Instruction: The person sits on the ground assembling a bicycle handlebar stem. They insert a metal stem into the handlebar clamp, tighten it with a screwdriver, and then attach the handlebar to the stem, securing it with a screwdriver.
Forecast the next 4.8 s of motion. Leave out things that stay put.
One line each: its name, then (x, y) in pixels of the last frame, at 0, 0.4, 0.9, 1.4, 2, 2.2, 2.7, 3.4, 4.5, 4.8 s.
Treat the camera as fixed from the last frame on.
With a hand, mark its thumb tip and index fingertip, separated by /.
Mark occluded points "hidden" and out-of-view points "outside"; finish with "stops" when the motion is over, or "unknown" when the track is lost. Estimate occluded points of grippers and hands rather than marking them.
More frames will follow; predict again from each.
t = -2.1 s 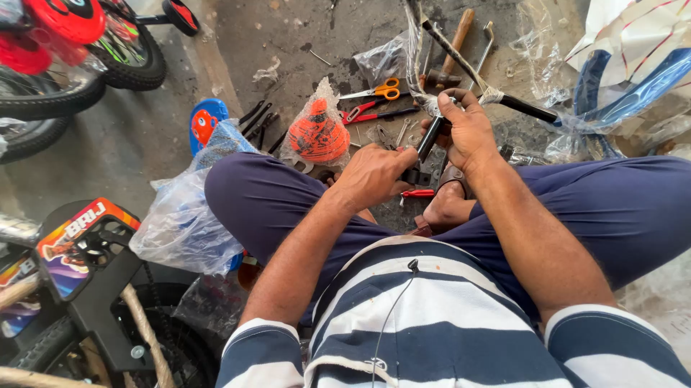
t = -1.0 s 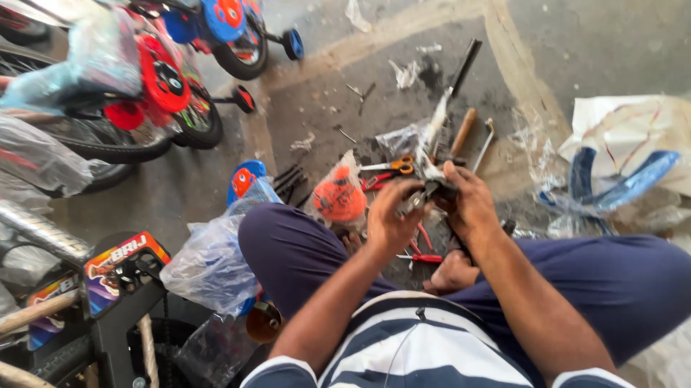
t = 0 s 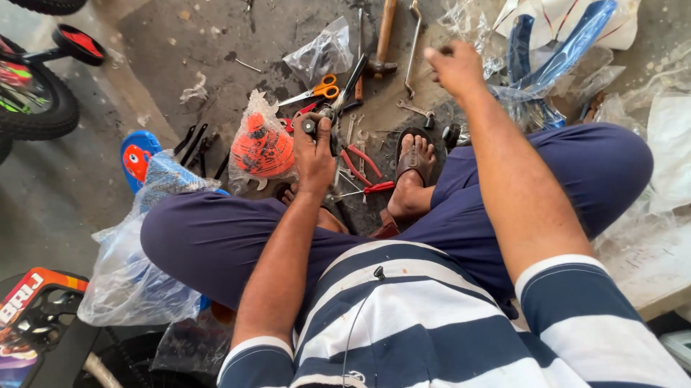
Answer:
plastic-wrapped bicycle handlebar with stem: (335, 108) (327, 92) (334, 110) (337, 119) (338, 122) (339, 122) (338, 117) (349, 115) (341, 115) (338, 113)
black plastic clamp bracket with ring holder: (324, 135) (338, 122) (355, 106) (362, 110) (363, 110) (364, 109) (363, 108) (358, 102) (367, 104) (367, 105)
small black stem wedge nut: (429, 121) (432, 111) (394, 94) (360, 133) (356, 131) (358, 129) (363, 126) (368, 123) (373, 125) (366, 127)
left hand: (326, 119)/(321, 119) (351, 118)/(342, 113) (384, 134)/(376, 116) (386, 134)/(382, 120) (386, 131)/(381, 123) (383, 133)/(384, 121) (389, 137)/(388, 119) (393, 129)/(384, 113) (394, 129)/(391, 121) (397, 135)/(391, 121)
right hand: (426, 54)/(434, 57) (430, 127)/(437, 111) (403, 96)/(401, 93) (373, 139)/(373, 116) (375, 139)/(376, 123) (380, 136)/(379, 123) (371, 88)/(372, 112) (370, 169)/(366, 155) (384, 135)/(389, 107) (373, 137)/(379, 110)

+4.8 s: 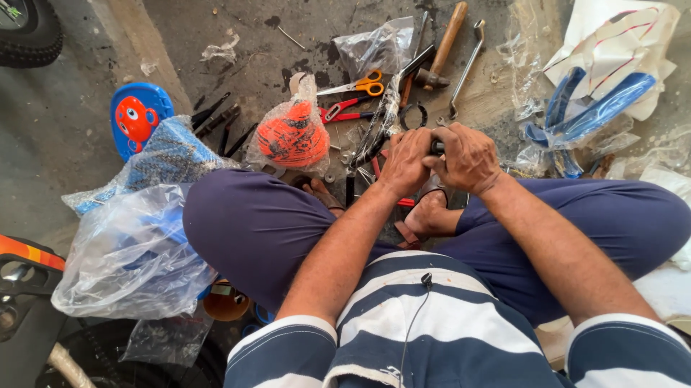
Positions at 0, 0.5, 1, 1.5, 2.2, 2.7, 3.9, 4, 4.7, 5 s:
small black stem wedge nut: (436, 147) (433, 132) (432, 138) (430, 143) (428, 138) (432, 144) (437, 143) (429, 148) (437, 141) (433, 140)
right hand: (424, 153)/(437, 128) (436, 131)/(431, 120) (433, 103)/(423, 121) (439, 132)/(426, 124) (431, 140)/(427, 130) (430, 159)/(431, 130) (423, 152)/(432, 140) (420, 158)/(425, 142) (425, 151)/(433, 137) (425, 149)/(438, 133)

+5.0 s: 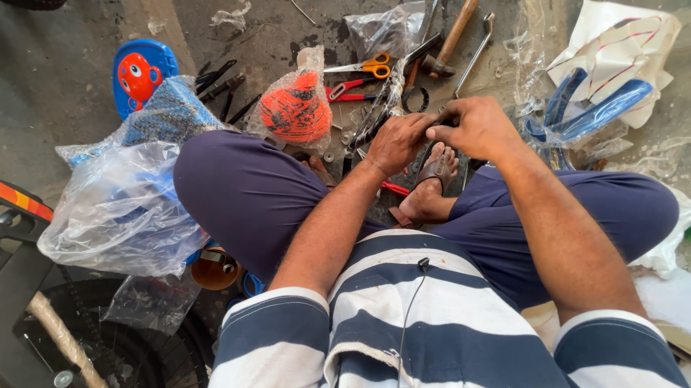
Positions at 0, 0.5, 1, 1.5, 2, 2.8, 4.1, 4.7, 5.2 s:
plastic-wrapped bicycle handlebar with stem: (388, 101) (390, 100) (394, 97) (396, 92) (396, 86) (392, 90) stops
black plastic clamp bracket with ring holder: (415, 100) (416, 99) (414, 101) (408, 105) (403, 107) (397, 105) (412, 106) (405, 106) (403, 108)
small black stem wedge nut: (439, 124) (433, 123) (427, 121) (416, 119) (412, 126) (404, 118) (412, 121) (401, 120) (399, 121)
left hand: (430, 135)/(437, 114) (425, 131)/(430, 117) (425, 138)/(422, 102) (412, 114)/(374, 94) (409, 111)/(377, 97) (393, 120)/(386, 116) (405, 136)/(401, 110) (390, 121)/(387, 111) (391, 124)/(392, 112)
right hand: (430, 132)/(444, 118) (410, 104)/(426, 53) (448, 88)/(439, 89) (434, 107)/(418, 102) (422, 111)/(411, 102) (417, 116)/(406, 122) (416, 116)/(411, 119) (409, 115)/(401, 116) (406, 117)/(400, 118)

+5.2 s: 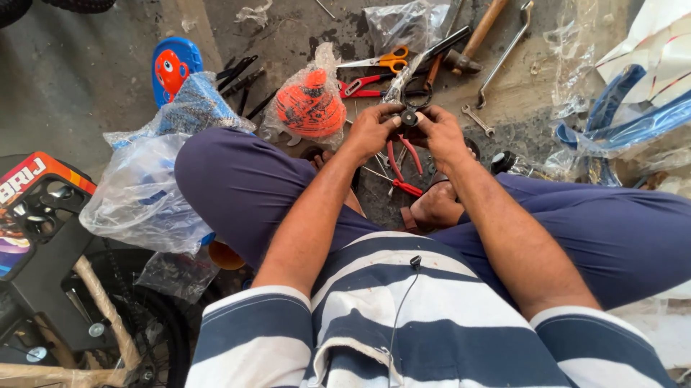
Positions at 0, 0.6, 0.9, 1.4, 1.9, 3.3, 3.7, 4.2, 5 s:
small black stem wedge nut: (409, 117) (399, 114) (399, 110) (405, 116) (413, 122) (424, 124) (410, 100) (415, 111) (411, 109)
left hand: (401, 120)/(404, 108) (405, 129)/(392, 118) (405, 131)/(387, 124) (413, 137)/(393, 124) (405, 133)/(404, 112) (414, 143)/(397, 134) (398, 111)/(400, 110) (405, 114)/(405, 117) (407, 125)/(397, 116)
right hand: (415, 114)/(411, 115) (427, 99)/(418, 110) (428, 94)/(421, 99) (425, 97)/(423, 101) (420, 109)/(417, 112) (427, 101)/(423, 113) (417, 108)/(413, 110) (424, 107)/(419, 108) (423, 113)/(417, 111)

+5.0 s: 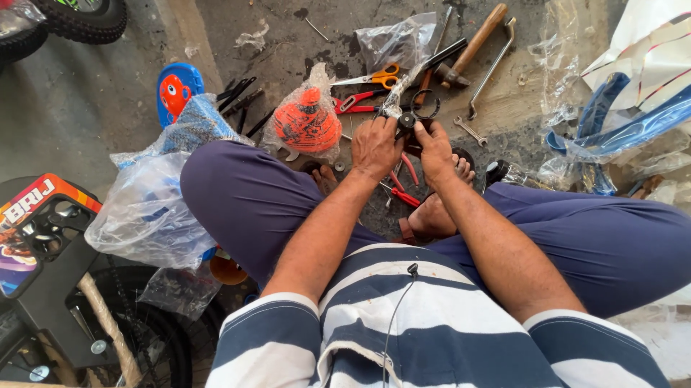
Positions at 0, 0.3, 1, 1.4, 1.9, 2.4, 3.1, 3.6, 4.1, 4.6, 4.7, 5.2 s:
plastic-wrapped bicycle handlebar with stem: (396, 95) (394, 93) (443, 69) (450, 43) (458, 23) (393, 42) (386, 6) (361, 10) (372, 22) (384, 31) (387, 33) (479, 60)
black plastic clamp bracket with ring holder: (421, 111) (420, 109) (361, 59) (349, 52) (348, 69) (348, 121) (353, 106) (348, 100) (355, 109) (364, 114) (366, 116) (402, 134)
small black stem wedge nut: (407, 120) (406, 121) (312, 80) (314, 87) hidden hidden hidden hidden hidden hidden hidden hidden
left hand: (404, 136)/(393, 127) (405, 136)/(389, 131) (363, 97)/(373, 89) (358, 95)/(374, 88) (371, 127)/(319, 71) (394, 138)/(375, 104) (387, 118)/(379, 102) (384, 110)/(373, 101) (392, 119)/(394, 108) (395, 129)/(402, 119) (397, 132)/(405, 122) (430, 168)/(428, 149)
right hand: (419, 123)/(413, 122) (423, 115)/(413, 120) (478, 74)/(451, 85) (510, 49)/(484, 61) (505, 70)/(500, 58) unknown

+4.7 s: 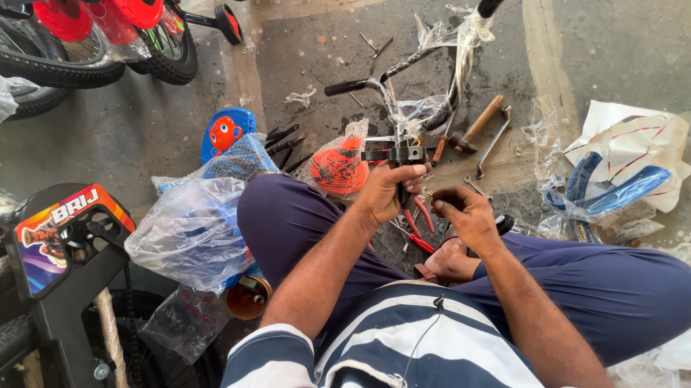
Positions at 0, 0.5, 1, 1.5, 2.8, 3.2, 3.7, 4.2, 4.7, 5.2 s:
plastic-wrapped bicycle handlebar with stem: (419, 95) (486, 120) (510, 136) (521, 129) (527, 146) (530, 150) (515, 163) (500, 163) (495, 155) (501, 159)
black plastic clamp bracket with ring holder: (395, 155) (421, 175) (433, 188) (439, 188) (456, 175) (457, 176) (461, 191) (469, 200) (467, 199) (470, 204)
left hand: (421, 169)/(426, 163) (445, 204)/(441, 190) (466, 208)/(457, 194) (464, 216)/(463, 189) (460, 196)/(456, 203) (462, 198)/(456, 204) (459, 198)/(452, 209) (451, 192)/(452, 214) (456, 197)/(458, 221) (461, 204)/(456, 225)
right hand: (440, 203)/(436, 197) (525, 147)/(510, 136) (661, 161)/(592, 135) (688, 165)/(609, 151) (634, 113)/(607, 112) (626, 108)/(610, 112) (520, 67)/(547, 60) (495, 78)/(529, 67) (480, 88)/(522, 84) (489, 100)/(530, 106)

